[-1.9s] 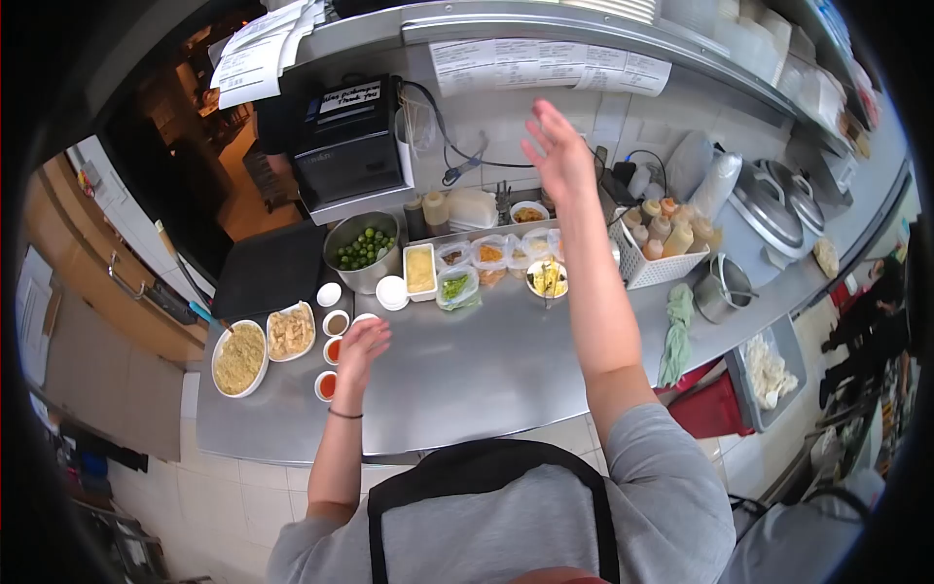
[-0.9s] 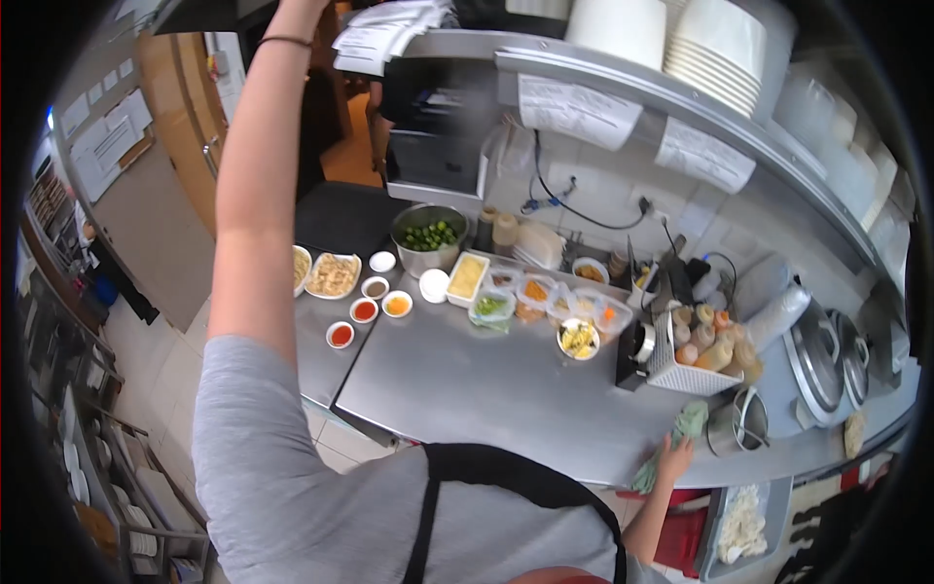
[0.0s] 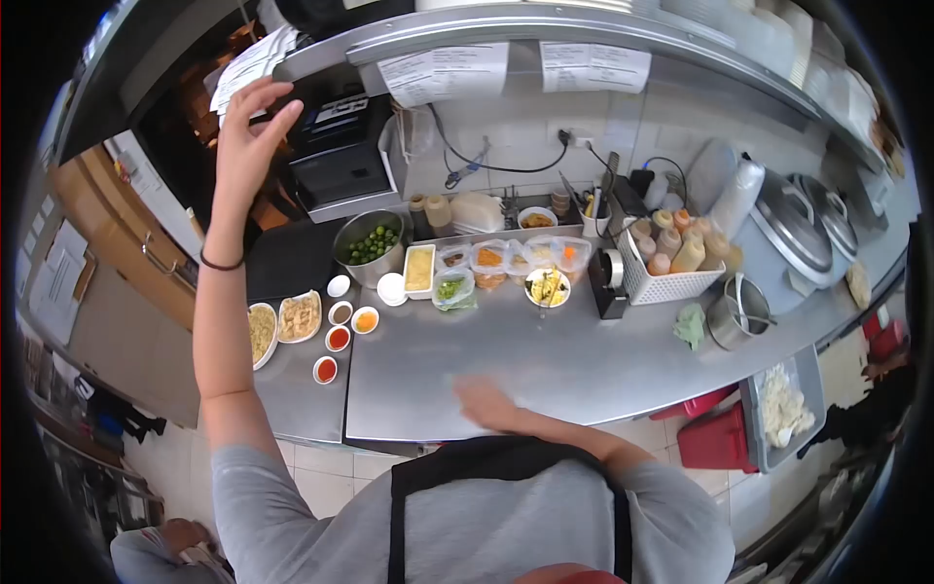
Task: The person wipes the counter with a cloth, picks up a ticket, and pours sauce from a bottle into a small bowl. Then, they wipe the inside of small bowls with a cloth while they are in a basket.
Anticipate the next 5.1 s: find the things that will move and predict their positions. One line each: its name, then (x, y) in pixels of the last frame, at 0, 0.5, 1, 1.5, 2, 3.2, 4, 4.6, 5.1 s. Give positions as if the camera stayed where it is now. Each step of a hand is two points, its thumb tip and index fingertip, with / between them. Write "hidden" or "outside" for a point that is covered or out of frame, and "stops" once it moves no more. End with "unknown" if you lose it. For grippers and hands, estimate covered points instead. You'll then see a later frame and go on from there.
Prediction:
green wiping cloth: (624, 379) (578, 361) (718, 406) (645, 315) (492, 368) (453, 382) (667, 385) (673, 384) (683, 383)
white paper order ticket: (566, 66) (566, 66) (566, 66) (566, 66) (566, 66) (566, 66) (566, 66) (566, 66) (537, 97)
left hand: (291, 97)/(282, 77) (352, 193)/(356, 178) (376, 305)/(382, 301) (402, 317)/(409, 317) (389, 335)/(396, 334) (383, 357)/(392, 357) (476, 126)/(483, 89) (458, 154)/(454, 126) (425, 208)/(421, 190)
right hand: (479, 401)/(470, 380) (579, 351)/(591, 332) (737, 384)/(731, 380) (624, 326)/(641, 313) (502, 385)/(500, 361) (473, 395)/(462, 379) (677, 346)/(692, 331) (590, 107)/(607, 103) (556, 121)/(557, 87)

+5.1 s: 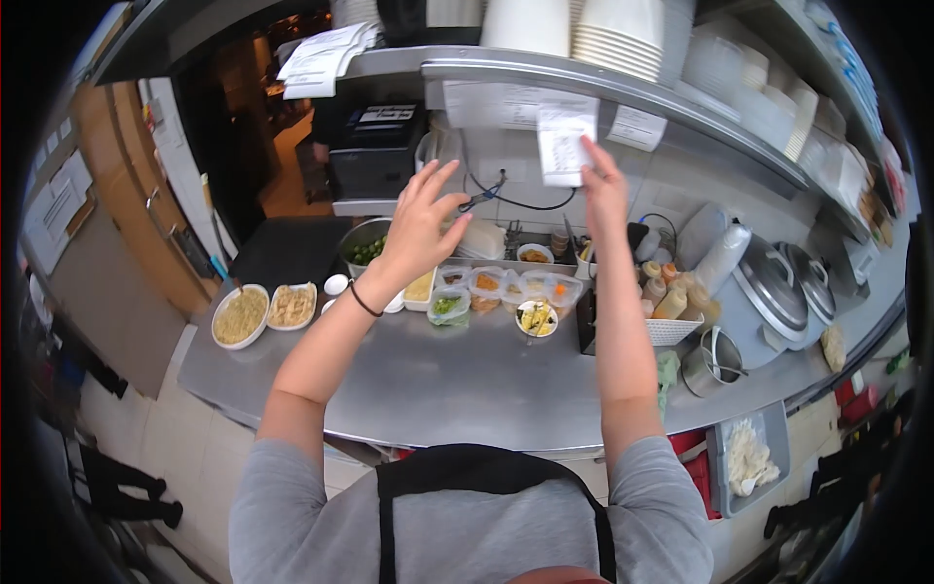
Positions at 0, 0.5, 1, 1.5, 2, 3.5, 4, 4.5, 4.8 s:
green wiping cloth: (664, 391) hidden hidden hidden hidden (614, 434) (488, 357) (433, 421) (583, 418)
white paper order ticket: (566, 142) (647, 134) (355, 391) (404, 342) (588, 157) (613, 121) hidden hidden hidden
left hand: (463, 214)/(463, 198) (357, 354)/(353, 345) (337, 390)/(332, 383) (334, 365)/(335, 365) (374, 374)/(374, 371) (415, 355)/(417, 355) (377, 379)/(380, 379) (421, 364)/(424, 364) unknown
right hand: (580, 164)/(586, 136) (645, 150)/(635, 144) (376, 384)/(372, 371) (442, 332)/(425, 327) (601, 182)/(602, 163) (611, 406)/(629, 392) (476, 332)/(495, 316) (424, 403)/(425, 379) (594, 392)/(603, 379)

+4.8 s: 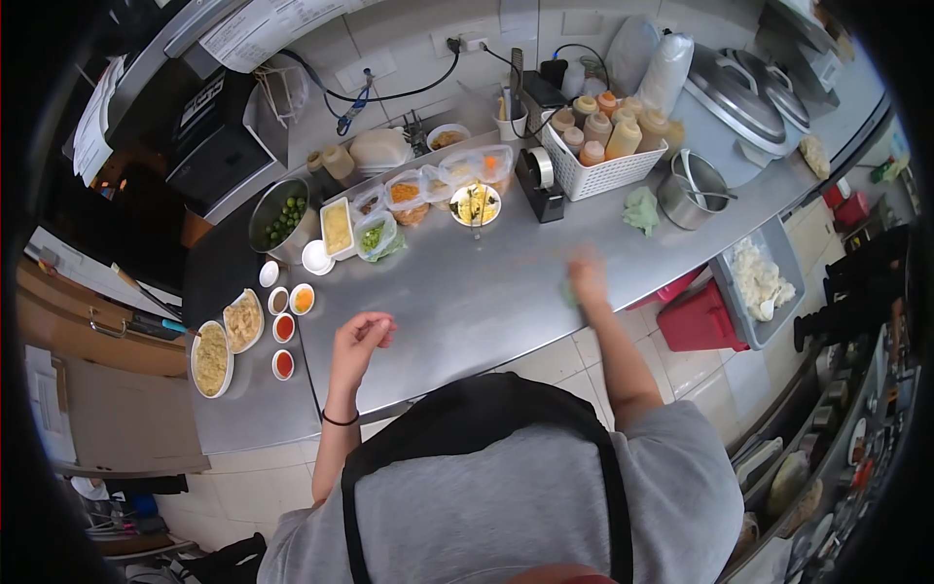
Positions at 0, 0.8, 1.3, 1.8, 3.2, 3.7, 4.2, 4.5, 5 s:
green wiping cloth: (571, 291) (580, 274) (623, 257) hidden hidden hidden (652, 236) (648, 240) (651, 365)
green wiping cloth: (641, 210) (641, 210) (641, 210) (641, 210) (641, 210) (641, 210) (641, 210) (641, 210) (603, 354)
black tape dispenser: (540, 182) (540, 183) (541, 215) (514, 273) (502, 279) (504, 279) (504, 279) (509, 279) (514, 273)
right hand: (570, 263)/(575, 245) (581, 279)/(584, 265) (628, 259)/(621, 249) (519, 141)/(522, 140) (525, 83)/(536, 78) (546, 62)/(544, 51) (603, 265)/(608, 245) (642, 241)/(645, 225) (656, 331)/(647, 331)

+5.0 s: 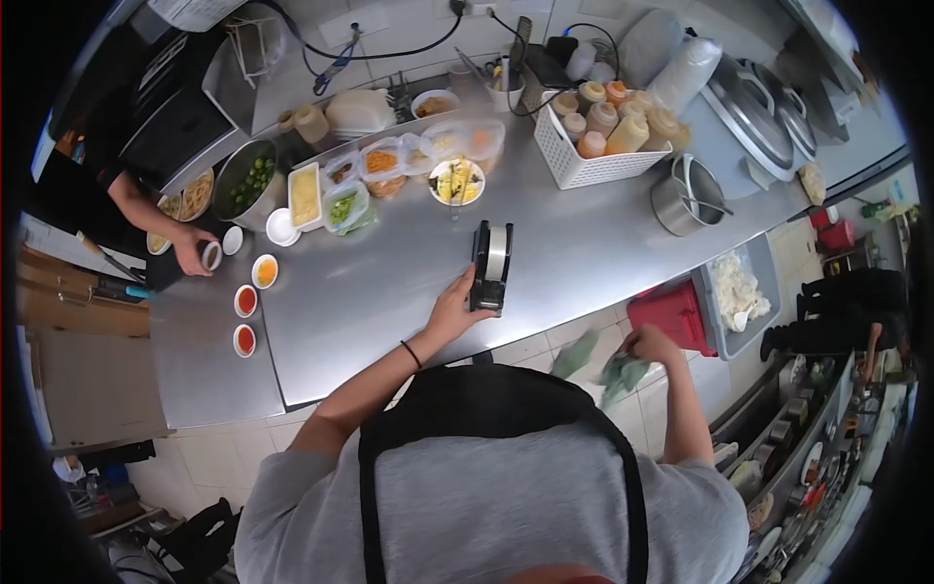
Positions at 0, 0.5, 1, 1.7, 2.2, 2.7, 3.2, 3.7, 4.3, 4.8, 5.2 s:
green wiping cloth: (623, 375) (639, 204) (590, 346) (605, 297) (569, 270) (558, 267) (604, 288) (601, 283) (599, 279) (503, 336) (576, 260)
green wiping cloth: (575, 355) (533, 379) (533, 379) (533, 379) (537, 378) (535, 375) (575, 398) (669, 260) (636, 199) (456, 285) (596, 258)
black tape dispenser: (492, 264) (530, 158) stops
left hand: (494, 310)/(473, 258) (541, 197)/(521, 173) (579, 330)/(590, 315) (579, 307)/(594, 283) (543, 287)/(544, 258) (519, 272)/(522, 272) (580, 308)/(595, 277) (591, 311)/(599, 278) (594, 296)/(604, 279) (503, 351)/(498, 337) (568, 270)/(571, 257)
right hand: (632, 341)/(624, 339) (631, 218)/(633, 208) (602, 347)/(609, 333) (552, 420)/(551, 423) (544, 389)/(547, 385) (542, 383)/(539, 381) (602, 391)/(596, 384) (689, 245)/(692, 224) (617, 216)/(626, 193) (478, 320)/(459, 300) (607, 297)/(600, 270)

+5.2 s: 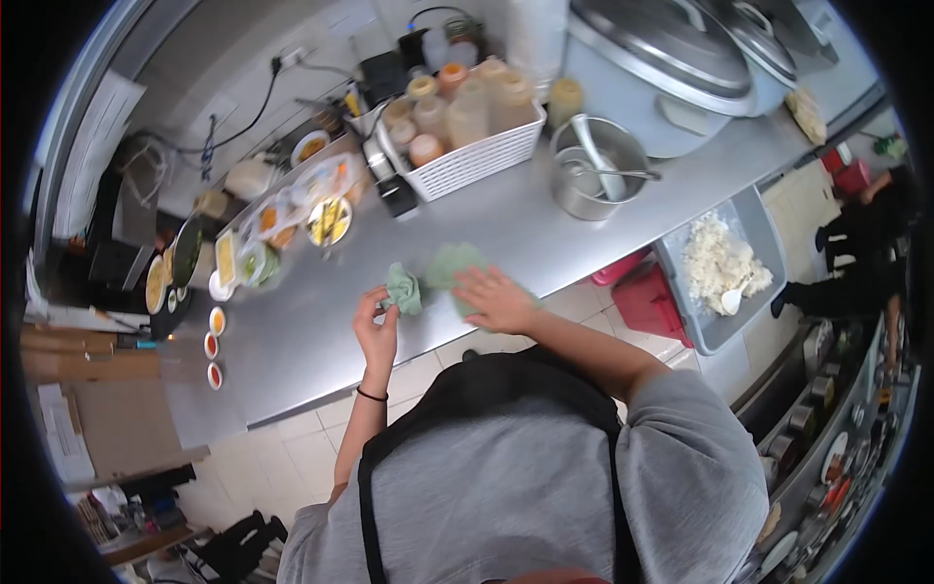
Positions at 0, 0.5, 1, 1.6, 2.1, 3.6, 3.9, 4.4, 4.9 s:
green wiping cloth: (401, 289) (488, 247) (495, 242) (454, 356) (408, 400) (267, 460) (215, 458) (191, 434) (179, 441)
green wiping cloth: (460, 273) (714, 192) (699, 169) (751, 229) hidden hidden hidden hidden hidden
left hand: (392, 302)/(389, 289) (492, 242)/(480, 225) (474, 218)/(469, 219) (395, 324)/(387, 326) (388, 494)/(375, 488) (393, 509)/(398, 512) (345, 529)/(351, 530) (365, 533)/(372, 533) (296, 547)/(302, 548)
right hand: (470, 317)/(458, 288) (712, 187)/(719, 173) (693, 146)/(698, 136) (590, 207)/(567, 201) (393, 377)/(383, 384) (271, 446)/(266, 450) (219, 456)/(210, 448) (207, 451)/(188, 431) (186, 451)/(174, 436)

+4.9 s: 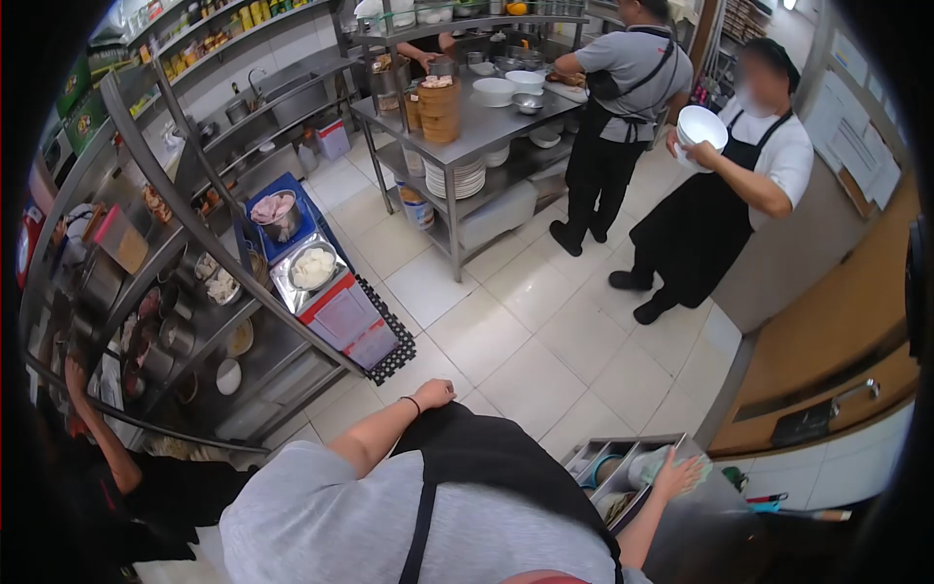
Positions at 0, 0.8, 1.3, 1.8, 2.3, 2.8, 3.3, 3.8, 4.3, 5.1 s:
green wiping cloth: (683, 473) (679, 472) (637, 557) outside outside outside (793, 542) (784, 538) (759, 536) hidden
left hand: (453, 394)/(448, 392) (498, 316)/(493, 313) (552, 338)/(550, 334) (685, 444)/(708, 441) (715, 500)/(740, 486) (724, 510)/(745, 491) (720, 508)/(742, 489) (719, 507)/(741, 489) (733, 506)/(754, 492) (821, 495)/(822, 490)
right hand: (674, 447)/(702, 453) (650, 471)/(676, 475) (665, 541)/(655, 575) outside (752, 565)/(752, 580) outside (811, 529)/(810, 534) (782, 530)/(783, 536) (748, 529)/(759, 526) unknown

